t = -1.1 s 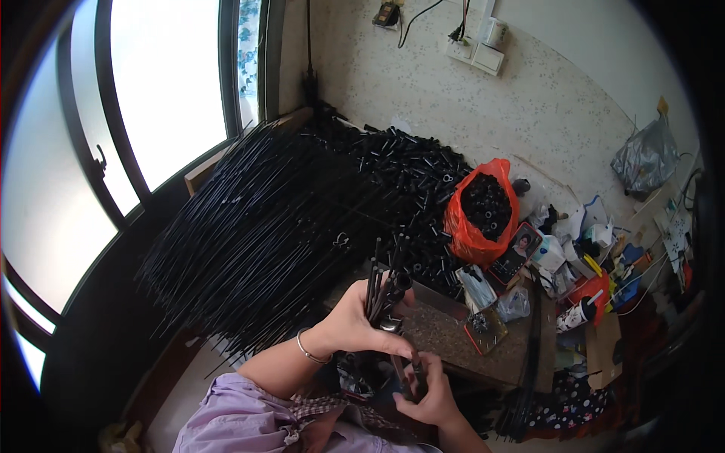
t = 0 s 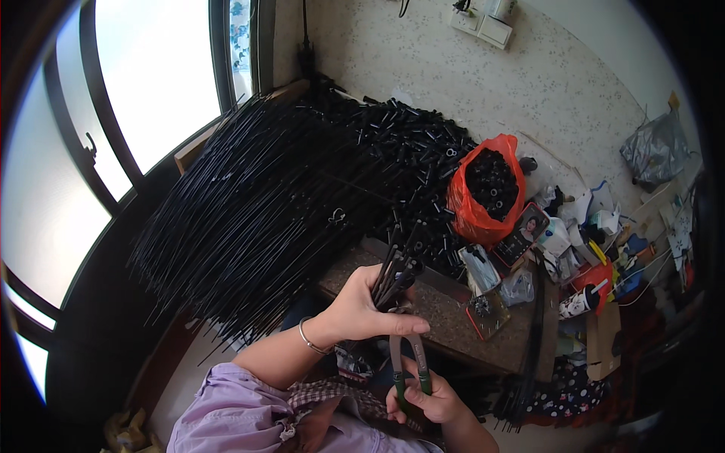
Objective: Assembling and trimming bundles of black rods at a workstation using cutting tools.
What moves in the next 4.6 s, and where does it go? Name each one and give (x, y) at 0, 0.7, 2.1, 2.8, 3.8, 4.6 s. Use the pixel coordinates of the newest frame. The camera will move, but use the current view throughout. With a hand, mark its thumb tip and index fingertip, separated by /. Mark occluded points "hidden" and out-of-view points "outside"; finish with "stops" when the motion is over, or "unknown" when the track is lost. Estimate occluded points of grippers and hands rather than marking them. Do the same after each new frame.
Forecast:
bundle of black umbrella ribs: (391, 283) (392, 299) (429, 342) (429, 325) (391, 300) (388, 300)
green-handled metal pincers: (409, 360) (481, 295) (522, 354) (465, 394) (418, 366) (415, 361)
left hand: (422, 335)/(409, 301) (425, 326)/(419, 292) (456, 368)/(446, 295) (450, 346)/(444, 295) (421, 332)/(414, 310) (429, 338)/(415, 307)
right hand: (409, 391)/(390, 358) (484, 313)/(492, 306) (444, 347)/(468, 342) (437, 342)/(453, 348) (421, 391)/(401, 370) (407, 382)/(409, 368)

